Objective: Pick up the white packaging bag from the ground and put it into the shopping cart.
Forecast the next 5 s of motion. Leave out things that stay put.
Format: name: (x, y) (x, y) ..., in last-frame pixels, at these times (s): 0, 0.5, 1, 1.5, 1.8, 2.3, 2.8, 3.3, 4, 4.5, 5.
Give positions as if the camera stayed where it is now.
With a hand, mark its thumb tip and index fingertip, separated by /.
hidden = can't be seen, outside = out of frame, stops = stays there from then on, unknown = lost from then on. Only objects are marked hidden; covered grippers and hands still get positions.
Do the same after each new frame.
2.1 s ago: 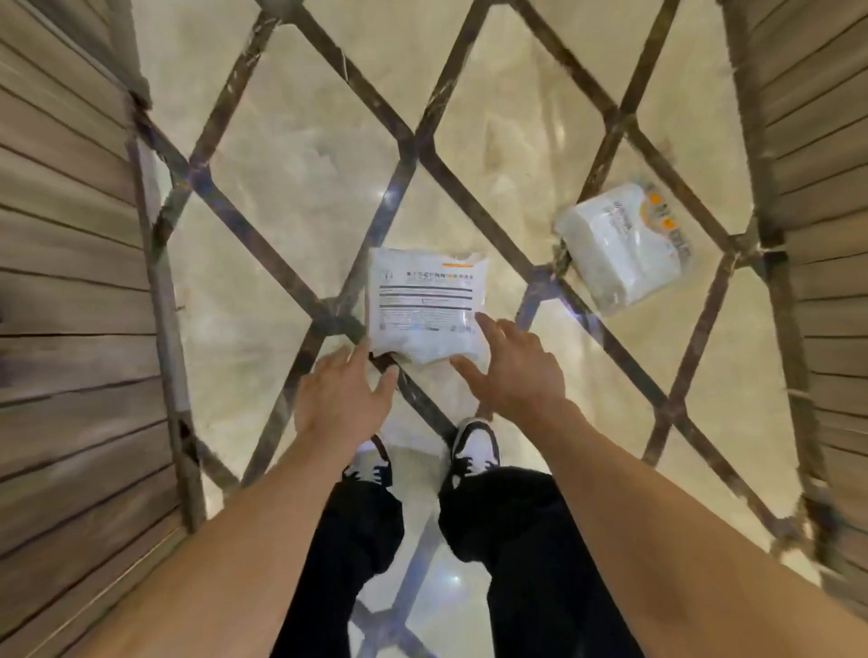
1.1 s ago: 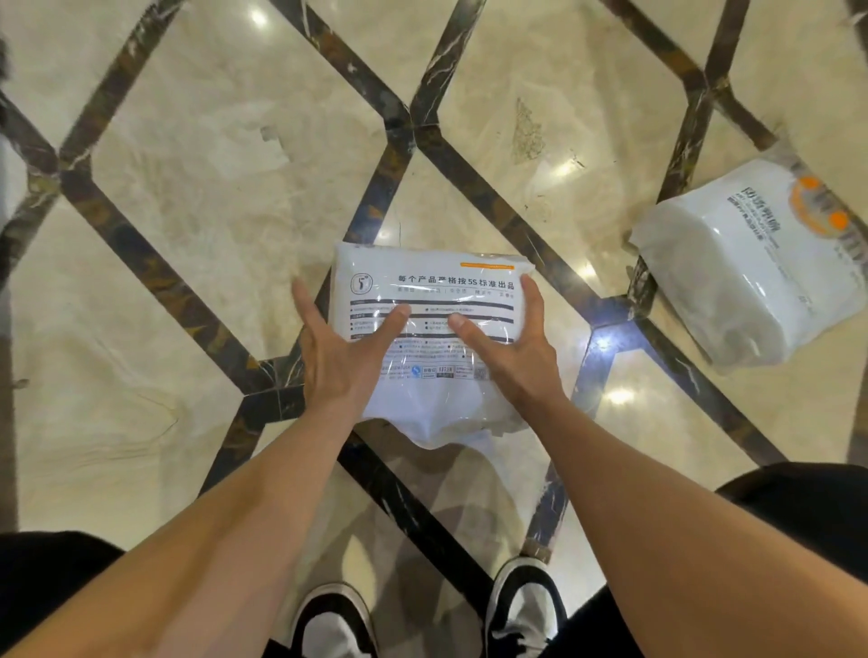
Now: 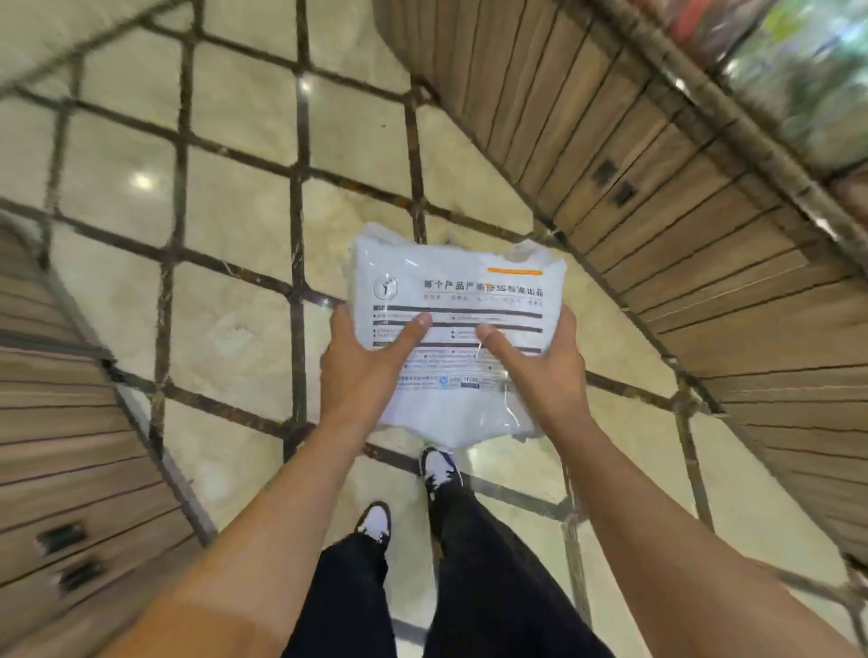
white plastic package with black stripes and text: (454, 339) hidden hidden hidden hidden hidden hidden hidden hidden outside outside

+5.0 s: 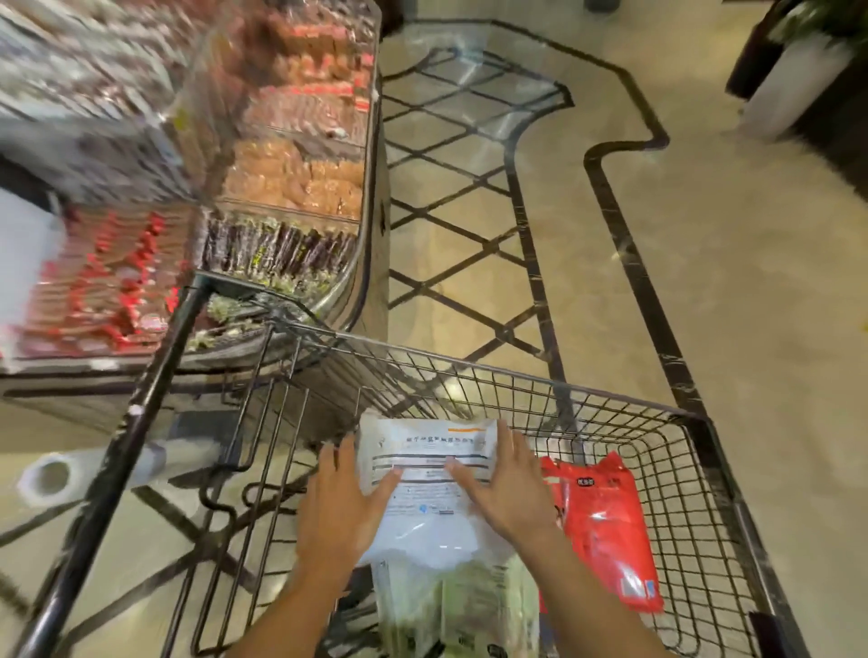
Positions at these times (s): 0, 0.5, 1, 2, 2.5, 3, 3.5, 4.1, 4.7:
white plastic package with black stripes and text: (429, 491) (404, 489) stops
left hand: (401, 463)/(347, 430) outside unknown
right hand: (444, 457)/(501, 415) outside unknown

